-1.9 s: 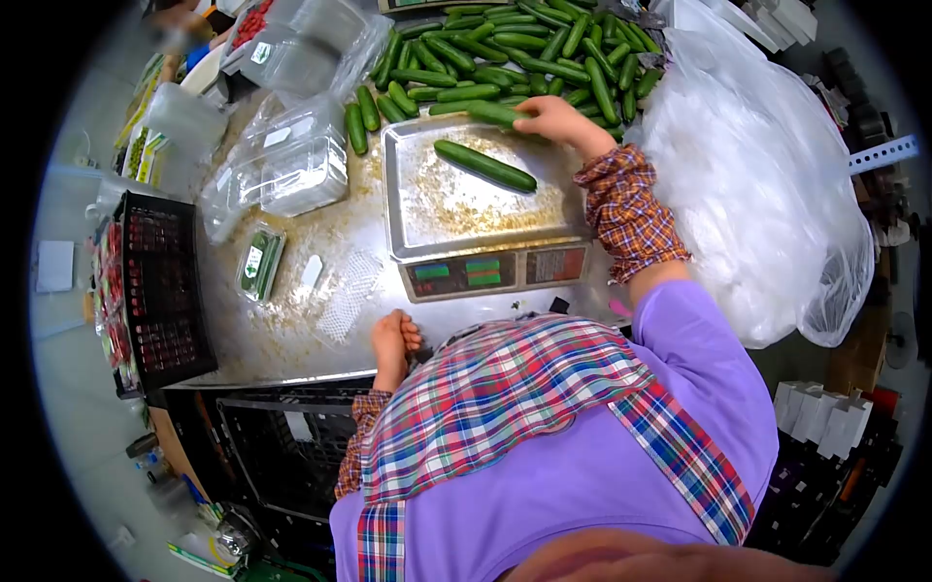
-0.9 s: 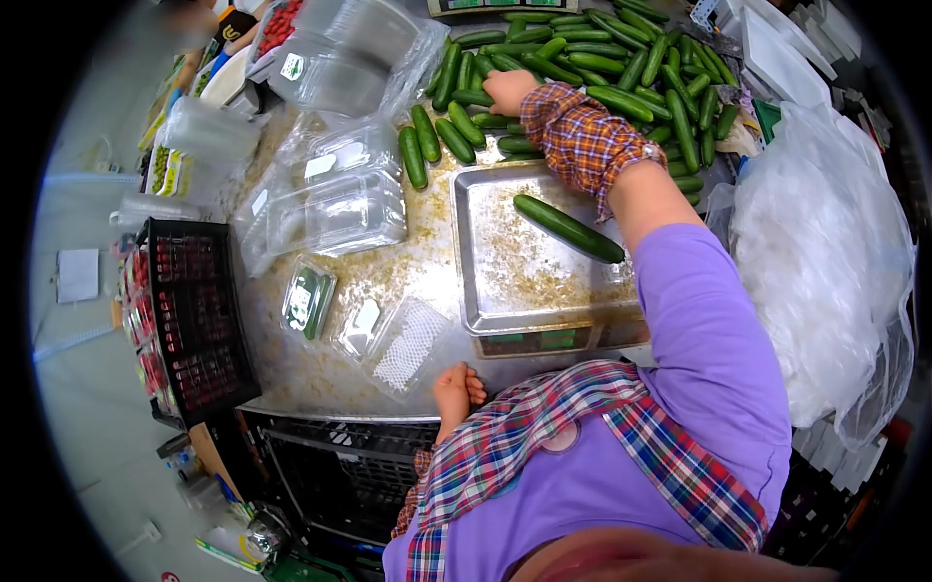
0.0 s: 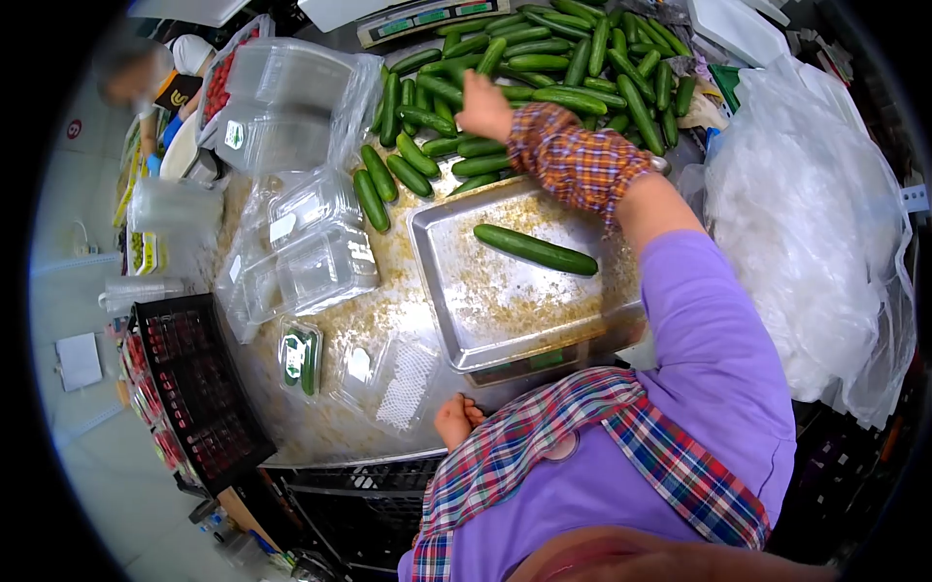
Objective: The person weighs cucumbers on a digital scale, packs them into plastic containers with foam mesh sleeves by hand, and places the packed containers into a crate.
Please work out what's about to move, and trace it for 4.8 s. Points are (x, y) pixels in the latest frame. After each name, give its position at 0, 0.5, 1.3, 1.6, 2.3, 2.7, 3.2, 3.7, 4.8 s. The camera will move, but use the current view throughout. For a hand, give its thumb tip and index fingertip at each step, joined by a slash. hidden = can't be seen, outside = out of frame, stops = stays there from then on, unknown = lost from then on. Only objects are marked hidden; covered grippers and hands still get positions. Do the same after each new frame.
green cucumber: hidden hidden hidden hidden hidden hidden hidden (650, 89) (542, 226)
right hand: (464, 115)/(474, 74) (415, 118)/(406, 92) (527, 73)/(532, 38) (456, 82)/(491, 52) (484, 75)/(491, 51) (624, 62)/(636, 57) (564, 87)/(572, 60) (639, 87)/(638, 87) (544, 233)/(548, 212)

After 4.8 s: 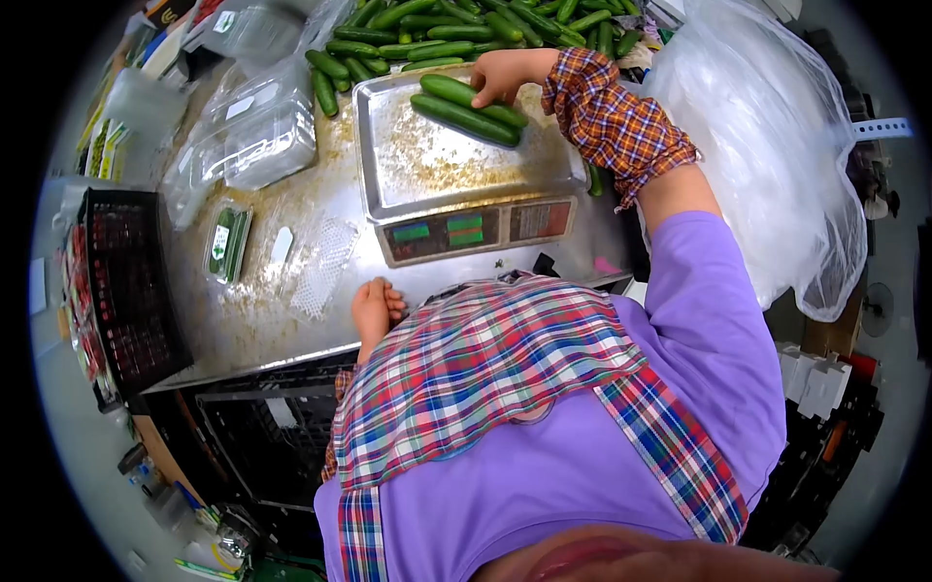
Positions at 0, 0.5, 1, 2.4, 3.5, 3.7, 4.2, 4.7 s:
long dark green cucumber: (465, 119) (465, 119) (465, 119) (516, 75) (476, 157) stops
green cucumber: (472, 99) (471, 110) (471, 110) (534, 59) (470, 138) (463, 136) stops
clear plastic clamshell container with label: (309, 260) (309, 260) (309, 260) (454, 119) (461, 126) (456, 124) (456, 122) (468, 144)
white foam mesh sleeve: (323, 268) (323, 268) (323, 268) (472, 146) (476, 163) (466, 165) (467, 166) hidden
left hand: (378, 279)/(388, 286) (380, 278)/(389, 283) (383, 275)/(391, 281) (448, 170)/(448, 169) (436, 176)/(420, 141) (405, 145)/(386, 128) (389, 91)/(359, 100) (412, 171)/(405, 151)
right hand: (473, 101)/(479, 92) (493, 87)/(488, 69) (491, 100)/(481, 76) (532, 111)/(542, 44) (519, 131)/(516, 101) (522, 143)/(526, 108) (548, 108)/(552, 89) (547, 117)/(551, 109)

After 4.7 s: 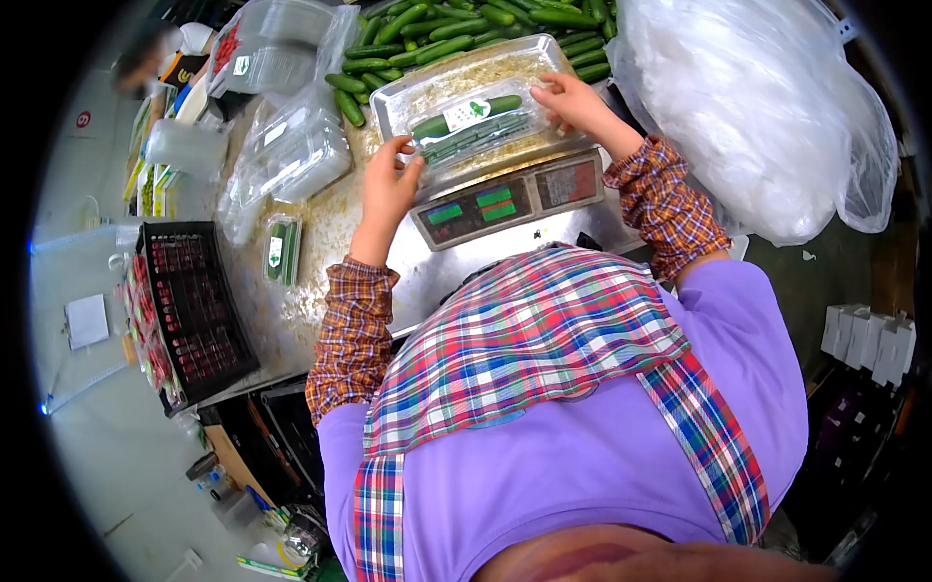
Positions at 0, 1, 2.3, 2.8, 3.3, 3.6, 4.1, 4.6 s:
long dark green cucumber: (475, 137) (473, 138) (389, 358) (390, 450) (374, 413) hidden hidden hidden
green cucumber: (466, 116) (465, 119) (374, 360) (365, 402) (361, 425) hidden hidden hidden
clear plastic clamshell container with label: (472, 127) (470, 128) (374, 361) (388, 442) (308, 484) (318, 432) (307, 423) (229, 524)
white foam mesh sleeve: hidden hidden hidden (385, 457) (309, 478) (319, 423) (307, 418) (228, 523)
left hand: (419, 157)/(410, 141) (410, 165)/(413, 166) (371, 420)/(346, 397) (347, 465)/(387, 441) (351, 418)/(351, 428) (365, 387)/(349, 393) (381, 394)/(346, 394) (284, 403)/(273, 412)
right hand: (535, 84)/(544, 79) (536, 129)/(537, 122) (389, 314)/(377, 285) (350, 422)/(326, 404) (396, 331)/(370, 305) (450, 319)/(429, 299) (458, 304)/(440, 291) unknown

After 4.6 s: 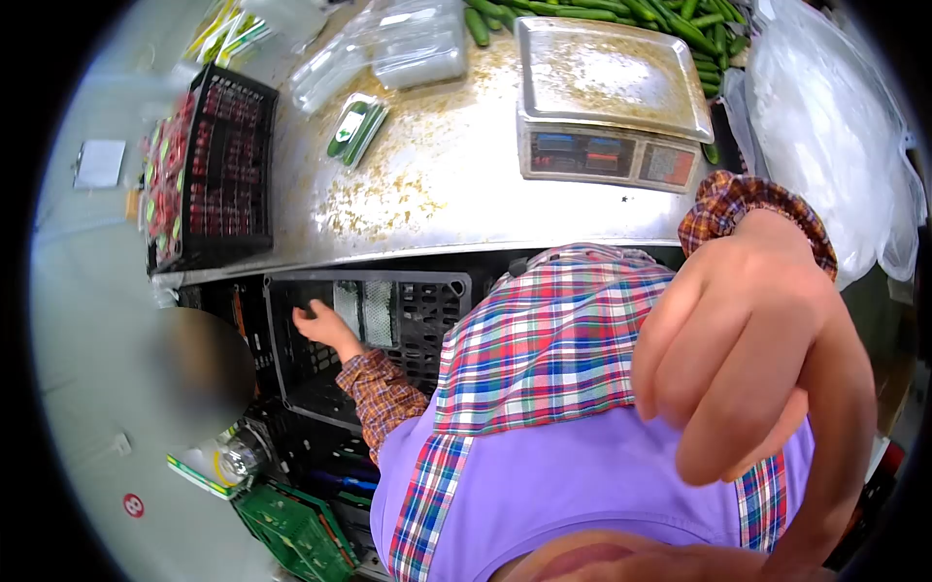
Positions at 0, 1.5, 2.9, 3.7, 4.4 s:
stack of clear plastic clamshell containers: (419, 41) (361, 51) (360, 12) (388, 16) (391, 21)
left hand: (312, 300)/(296, 309) (385, 64)/(397, 56) (370, 54)/(386, 43) (393, 52)/(409, 33) (366, 54)/(384, 36)
right hand: (738, 456)/(759, 517) (818, 463)/(839, 438) (828, 246)/(825, 219) (802, 221)/(797, 200) (797, 213)/(789, 189)

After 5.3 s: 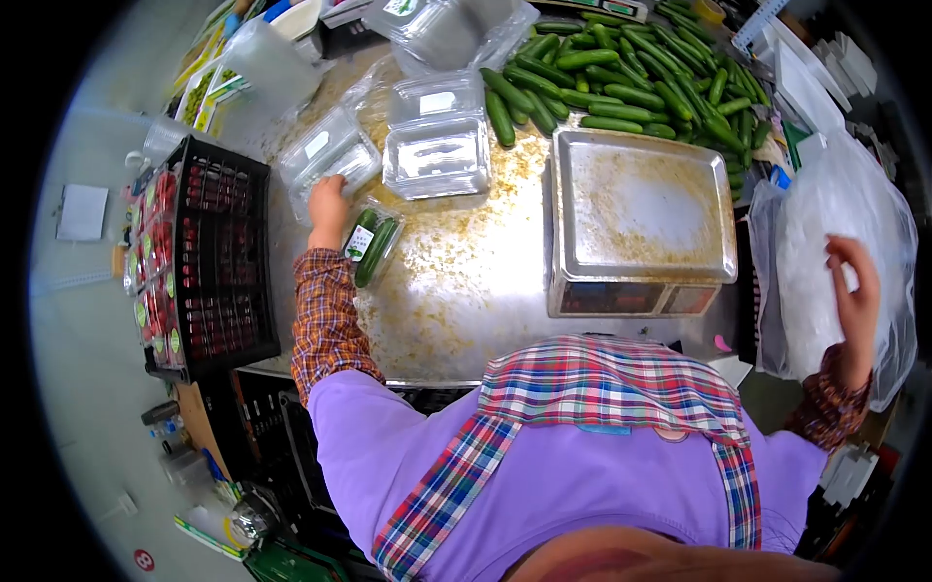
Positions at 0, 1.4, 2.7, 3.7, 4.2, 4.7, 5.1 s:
clear plastic clamshell container with label: (329, 162) (446, 268) stops
white foam mesh sleeve: hidden hidden (734, 391) (613, 391) (617, 422) (633, 407) (604, 449)
left hand: (340, 191)/(344, 181) (494, 304)/(479, 295) (652, 360)/(661, 323) (578, 348)/(572, 340) (565, 390)/(583, 371) (558, 370)/(560, 374) (526, 504)/(532, 493)
right hand: (836, 262)/(833, 243) (884, 223)/(883, 210) (681, 336)/(657, 294) (599, 352)/(594, 346) (606, 389)/(573, 384) (584, 400)/(588, 391) (630, 478)/(618, 482)

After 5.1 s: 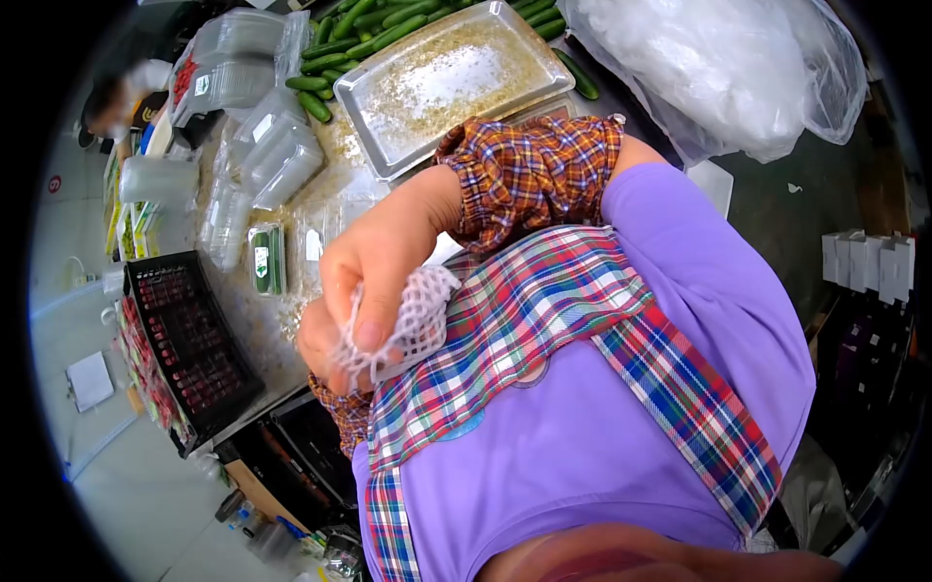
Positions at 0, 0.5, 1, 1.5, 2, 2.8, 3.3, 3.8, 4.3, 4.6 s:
white foam mesh sleeve: (403, 323) (309, 239) (342, 256) (344, 252) (360, 259) (354, 243) stops
left hand: (339, 403)/(357, 393) (283, 293)/(286, 282) (331, 280)/(324, 281) (336, 271)/(325, 267) (350, 256)/(339, 243) (435, 101)/(429, 84) (489, 127)/(484, 93) (516, 142)/(508, 125) (494, 151)/(494, 142) (416, 177)/(422, 174)
right hand: (359, 337)/(384, 350) (317, 187)/(316, 190) (338, 210)/(335, 208) (339, 219)/(332, 217) (357, 231)/(357, 230) (311, 35)/(310, 42) outside outside outside outside

